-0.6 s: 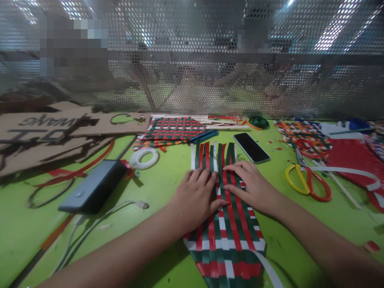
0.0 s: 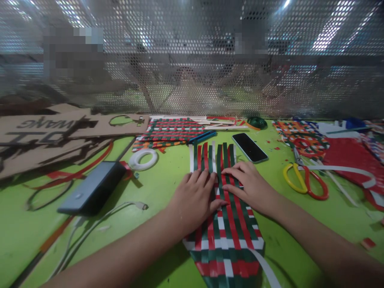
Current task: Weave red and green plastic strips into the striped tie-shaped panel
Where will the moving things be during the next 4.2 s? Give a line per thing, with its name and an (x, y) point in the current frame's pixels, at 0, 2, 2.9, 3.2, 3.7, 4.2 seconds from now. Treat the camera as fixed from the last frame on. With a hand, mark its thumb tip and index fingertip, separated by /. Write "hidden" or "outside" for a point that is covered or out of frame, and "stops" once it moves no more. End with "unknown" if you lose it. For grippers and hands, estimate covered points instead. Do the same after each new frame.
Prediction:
woven red, green and white tie-shaped panel: (220, 217) (233, 233) (229, 210) (228, 211) stops
left hand: (227, 203)/(215, 175) (225, 166)/(242, 178) (217, 166)/(221, 171) (219, 170)/(216, 167) (216, 180)/(214, 161) (224, 188)/(223, 166)
right hand: (225, 185)/(222, 173) (239, 213)/(231, 171) (243, 158)/(236, 154) (239, 161)/(236, 153) (235, 169)/(236, 151) (231, 174)/(228, 155)

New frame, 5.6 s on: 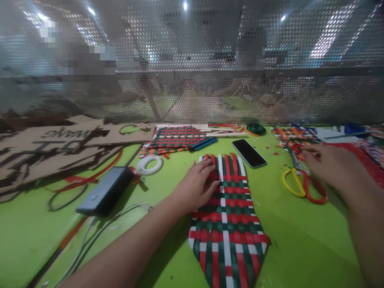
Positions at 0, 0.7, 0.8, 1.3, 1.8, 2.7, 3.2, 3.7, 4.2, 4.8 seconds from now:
coil of green plastic strip: (256, 129) (256, 129) (256, 129) (261, 128) (257, 128) (221, 159) (226, 166) (214, 157) (191, 149) (175, 148)
left hand: (218, 183)/(217, 171) (198, 157)/(183, 176) (200, 159)/(185, 177) (201, 160)/(185, 176) (201, 159)/(188, 178) (227, 167)/(224, 154) (225, 168)/(226, 161) (210, 155)/(213, 153) (192, 147)/(187, 141) (177, 145)/(175, 139)
right hand: (301, 153)/(298, 153) (275, 144)/(270, 142) (271, 139)/(265, 135) (259, 136)/(260, 131) (258, 133)/(259, 131) (229, 180)/(222, 167) (235, 165)/(234, 155) (232, 170)/(229, 159) (262, 143)/(260, 147) (251, 153)/(254, 150)

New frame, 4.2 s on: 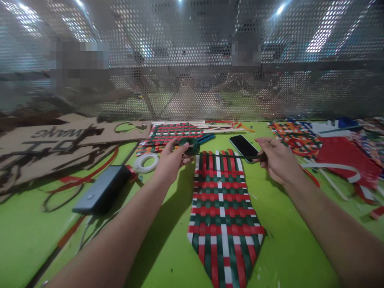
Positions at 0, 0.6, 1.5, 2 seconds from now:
coil of green plastic strip: (188, 146) (173, 145) (166, 158) (166, 170)
left hand: (189, 144)/(184, 138) (174, 142)/(172, 137) (177, 159)/(172, 156) (177, 158)/(181, 160)
right hand: (258, 138)/(257, 142) (248, 148)/(251, 145) (263, 140)/(269, 140) (264, 150)/(266, 150)

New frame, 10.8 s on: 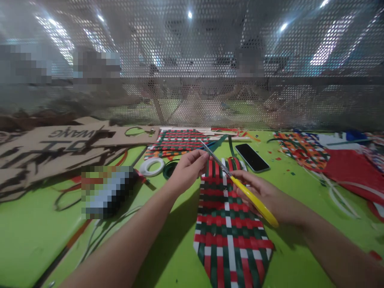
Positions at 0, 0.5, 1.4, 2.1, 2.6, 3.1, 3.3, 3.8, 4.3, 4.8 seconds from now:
scissors with yellow and red handles: (243, 188) (243, 181) (291, 164) (302, 169) stops
cut length of green plastic strip: hidden (222, 146) (223, 145) (216, 123) (213, 135) (238, 163) (234, 164) (235, 169) (232, 174) (253, 176)
left hand: (213, 154)/(211, 162) (201, 148)/(202, 153) (199, 159)/(199, 159) (213, 173)/(211, 172) (216, 167)/(210, 143) (212, 166)/(218, 161) (205, 166)/(209, 166) (204, 167)/(202, 169) (209, 169)/(206, 172) (235, 188)/(241, 189)
right hand: (234, 195)/(226, 175) (240, 183)/(233, 168) (290, 163)/(291, 159) (211, 155)/(203, 151) (231, 147)/(224, 148) (258, 166)/(253, 169) (263, 165)/(261, 170) (266, 169)/(265, 172) (254, 177)/(256, 179) (245, 193)/(236, 187)

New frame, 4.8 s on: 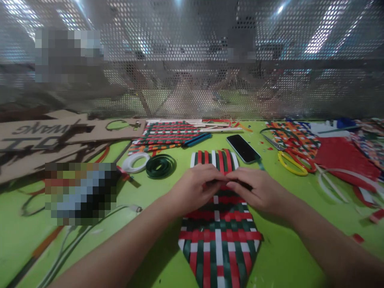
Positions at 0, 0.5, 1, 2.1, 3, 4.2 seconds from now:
cut length of green plastic strip: (241, 168) (227, 176) (242, 165) (240, 167) (234, 164) (230, 162)
left hand: (222, 182)/(229, 182) (220, 179)/(226, 176) (229, 197)/(238, 183) (231, 201)/(236, 183) (230, 201)/(236, 182) (226, 173)/(229, 165)
right hand: (233, 186)/(224, 180) (237, 180)/(229, 178) (247, 164)/(247, 171) (245, 168)/(239, 166) (233, 168)/(234, 168) (236, 167)/(231, 165)

